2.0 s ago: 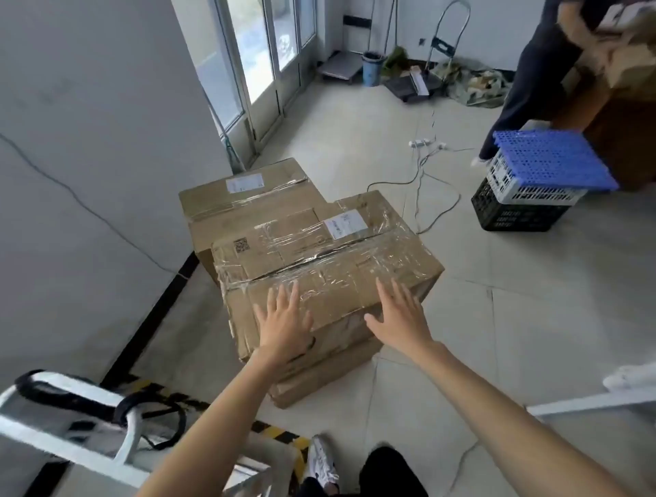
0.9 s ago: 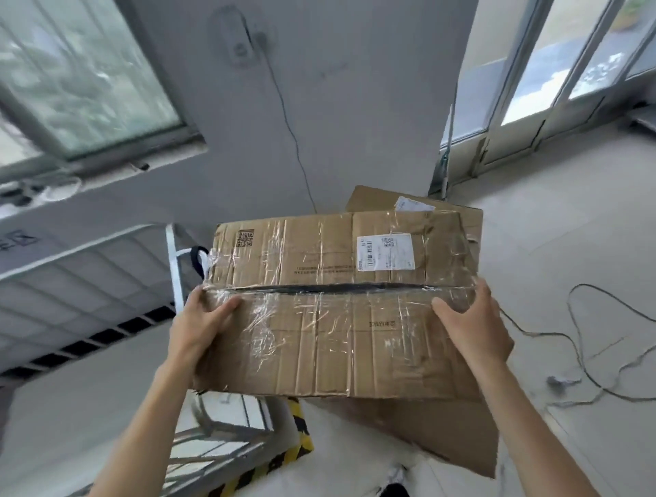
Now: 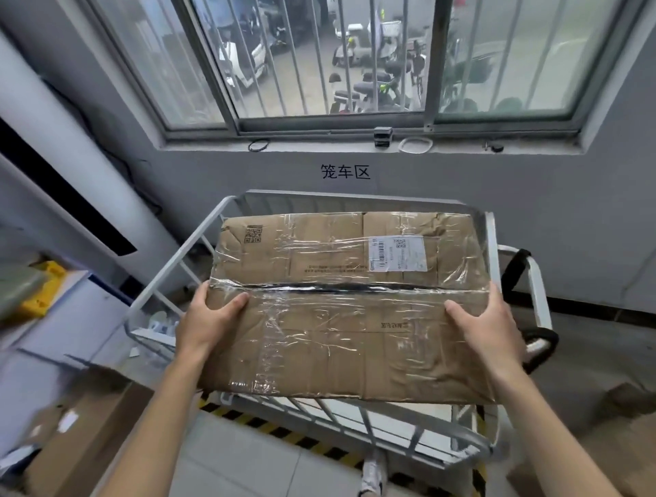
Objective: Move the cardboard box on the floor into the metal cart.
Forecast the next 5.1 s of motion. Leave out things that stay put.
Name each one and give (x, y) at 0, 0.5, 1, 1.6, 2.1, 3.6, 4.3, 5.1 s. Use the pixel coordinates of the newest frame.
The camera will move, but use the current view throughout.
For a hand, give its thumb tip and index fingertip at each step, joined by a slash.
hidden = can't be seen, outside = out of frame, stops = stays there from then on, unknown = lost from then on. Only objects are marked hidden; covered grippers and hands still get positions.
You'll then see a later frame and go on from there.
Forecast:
cardboard box covered in clear tape: (348, 302) (327, 273) (376, 309) (382, 347) (390, 327) (406, 291) stops
cardboard box with brown tape and yellow-marked label: (610, 451) (610, 451) (610, 451) (610, 451) (610, 451) (610, 451) (610, 451) outside
left hand: (245, 292)/(212, 280) (259, 263)/(239, 256) (331, 301)/(317, 294) (344, 339)/(329, 338) (372, 355)/(365, 332) (543, 404)/(555, 363) outside outside
right hand: (447, 298)/(491, 280) (405, 280)/(436, 271) (430, 325)/(455, 326) (429, 369)/(453, 367) (400, 363)/(424, 348) (616, 490)/outside outside outside

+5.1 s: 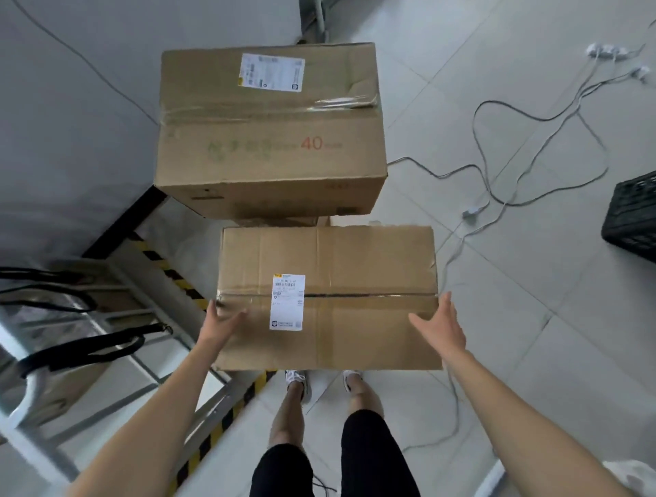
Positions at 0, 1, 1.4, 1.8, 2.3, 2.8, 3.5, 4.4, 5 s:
cardboard box with brown tape and yellow-marked label: (328, 297) outside outside outside outside (50, 456) (101, 419) stops
left hand: (249, 310)/(218, 303) outside outside outside outside outside (99, 458)/(76, 444) (25, 478)/(15, 453) outside
right hand: (410, 315)/(449, 293) (78, 473)/(114, 351) outside outside outside/(1, 427) (99, 418)/(113, 387) (139, 415)/(132, 387) (58, 449)/(50, 414) outside

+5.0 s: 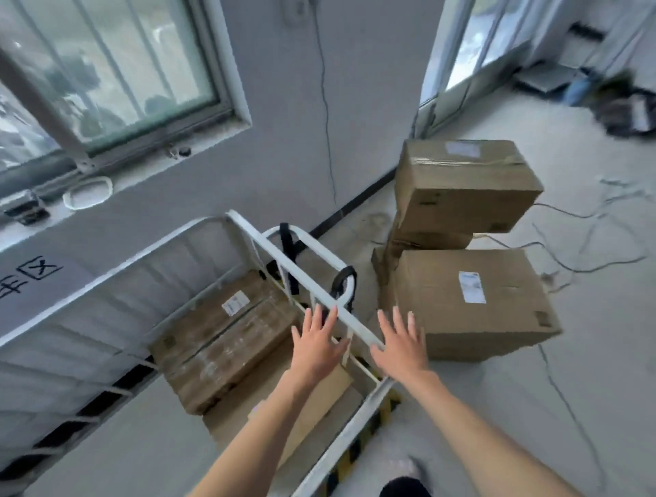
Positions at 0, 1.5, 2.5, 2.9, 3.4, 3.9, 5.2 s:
cardboard box with white label and QR code: (475, 295) (486, 281) (521, 264) (481, 236) (360, 468) outside outside
left hand: (348, 335)/(333, 302) (451, 307)/(421, 289) (474, 280)/(431, 278) (450, 287)/(402, 288) outside outside outside
right hand: (372, 339)/(382, 308) (527, 318)/(535, 302) (571, 265)/(578, 250) (541, 209)/(532, 189) (422, 367)/(406, 322) (304, 417)/(316, 354) (127, 461)/(140, 421)

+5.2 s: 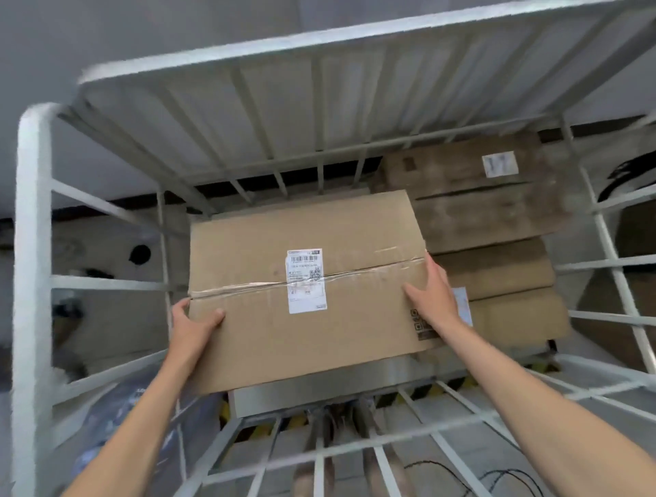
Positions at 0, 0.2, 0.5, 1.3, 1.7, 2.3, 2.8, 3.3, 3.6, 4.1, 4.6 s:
cardboard box with white label and QR code: (308, 287) (309, 276) (314, 281) (312, 227) (332, 230) stops
left hand: (223, 312)/(193, 301) (246, 300)/(222, 294) (266, 306)/(239, 296) (291, 268)/(279, 243) (313, 286)/(301, 257) outside outside outside outside outside outside
right hand: (407, 286)/(425, 251) (385, 274)/(398, 252) (380, 292)/(387, 272) (353, 260)/(364, 233) (371, 281)/(385, 248) outside outside outside outside outside outside

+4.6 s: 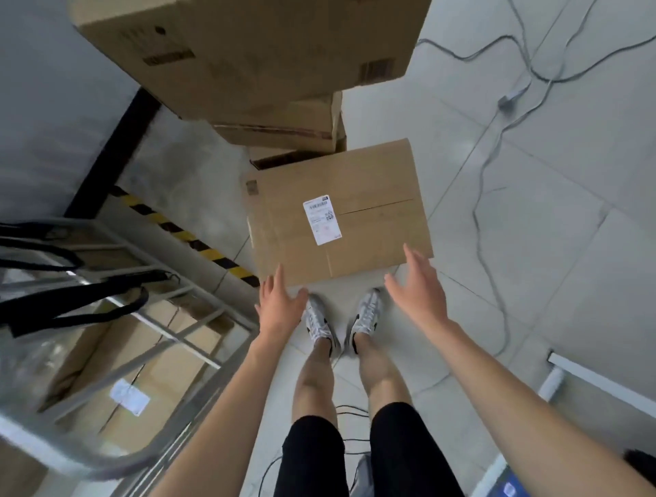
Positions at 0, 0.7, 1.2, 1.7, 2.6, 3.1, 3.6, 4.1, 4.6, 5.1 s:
cardboard box with tilted white label: (336, 213) (335, 215) (321, 239) (121, 272) outside outside outside outside outside outside
left hand: (304, 286)/(277, 264) (289, 232)/(246, 219) (245, 263)/(186, 254) outside unknown
right hand: (390, 275)/(409, 245) (396, 221)/(422, 201) (429, 229)/(446, 200) (397, 169)/(458, 27) outside outside outside outside outside/(79, 474) (96, 475)/(104, 443)

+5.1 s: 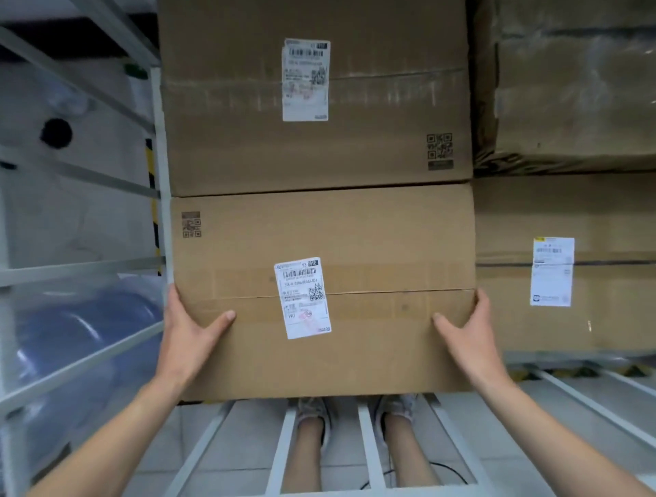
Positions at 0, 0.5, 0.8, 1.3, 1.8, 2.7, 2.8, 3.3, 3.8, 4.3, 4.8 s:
cardboard box with tilted white label: (324, 292) (322, 289) (370, 304) (370, 304) (370, 304) hidden hidden hidden hidden hidden hidden
left hand: (232, 311)/(175, 280) (303, 330)/(270, 267) (333, 338)/(289, 256) unknown
right hand: (434, 315)/(476, 288) (391, 313)/(432, 264) (465, 344)/(507, 265) unknown

